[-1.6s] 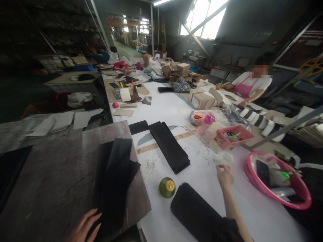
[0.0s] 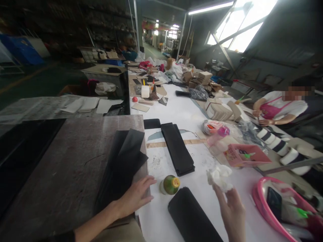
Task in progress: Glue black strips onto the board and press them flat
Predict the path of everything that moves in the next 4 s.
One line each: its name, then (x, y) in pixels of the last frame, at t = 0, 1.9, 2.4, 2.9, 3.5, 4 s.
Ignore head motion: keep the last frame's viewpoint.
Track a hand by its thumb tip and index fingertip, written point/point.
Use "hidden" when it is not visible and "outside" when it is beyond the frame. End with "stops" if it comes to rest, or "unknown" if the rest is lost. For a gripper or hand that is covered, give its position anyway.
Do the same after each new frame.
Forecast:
crumpled white tissue: (220, 177) (178, 167) stops
black strip: (126, 165) (126, 165) (128, 157) (125, 165) (125, 166) (117, 169)
left hand: (151, 197)/(158, 183) (140, 189)/(142, 183) (108, 170)/(108, 173) (105, 168)/(108, 167) (94, 174)/(98, 174) (84, 173)/(97, 182)

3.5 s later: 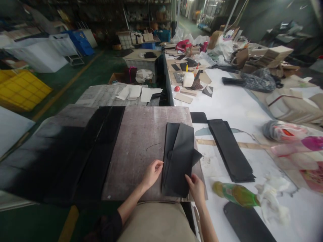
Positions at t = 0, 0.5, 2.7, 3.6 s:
black strip: (180, 160) (178, 164) (148, 157) (147, 156)
left hand: (163, 165)/(164, 165) (160, 165)/(167, 173) unknown
right hand: (186, 175)/(189, 181) (186, 177)/(183, 176) (157, 145)/(157, 148) (158, 146)/(157, 147)

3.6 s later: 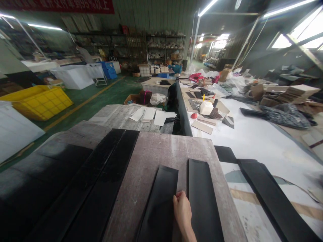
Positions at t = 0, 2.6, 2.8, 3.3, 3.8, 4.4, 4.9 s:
black strip: (159, 208) (146, 160) (147, 160) (147, 159) (142, 178) (141, 180) (145, 162)
right hand: (177, 196)/(177, 198) (154, 139)/(154, 137) (154, 140)/(154, 140) stops

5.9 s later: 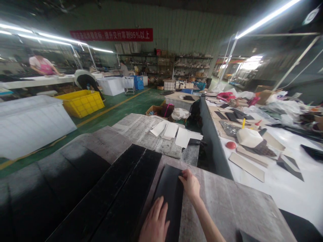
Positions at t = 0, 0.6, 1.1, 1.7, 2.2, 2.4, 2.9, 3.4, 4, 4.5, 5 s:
black strip: (167, 203) (169, 202) (169, 202) (169, 201) (169, 201) (169, 202) (168, 198) (169, 196) (166, 190) (166, 187) (166, 184)
right hand: (182, 177)/(183, 175) (191, 175)/(191, 174) (184, 176)/(185, 178) (185, 176)/(185, 179) (190, 174)/(190, 171) (188, 172)/(188, 172) (170, 172)/(170, 164) (172, 173)/(172, 171) (171, 163)/(174, 165) (172, 160)/(170, 157) (172, 160)/(171, 157)

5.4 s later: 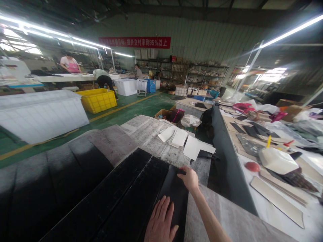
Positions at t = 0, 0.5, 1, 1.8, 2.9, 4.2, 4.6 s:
black strip: (172, 204) (171, 206) (171, 205) (171, 205) (171, 207) (170, 209) (167, 227)
left hand: (177, 223)/(173, 203) (178, 225)/(173, 204) (178, 225)/(174, 203) (177, 223)/(174, 203) (173, 185)/(177, 174) (171, 186)/(177, 174) (181, 197)/(180, 186)
right hand: (180, 174)/(180, 170) (180, 174)/(181, 169) (181, 174)/(181, 169) (181, 175)/(181, 169) (182, 186)/(183, 175) (188, 183)/(188, 180) (188, 183)/(189, 179)

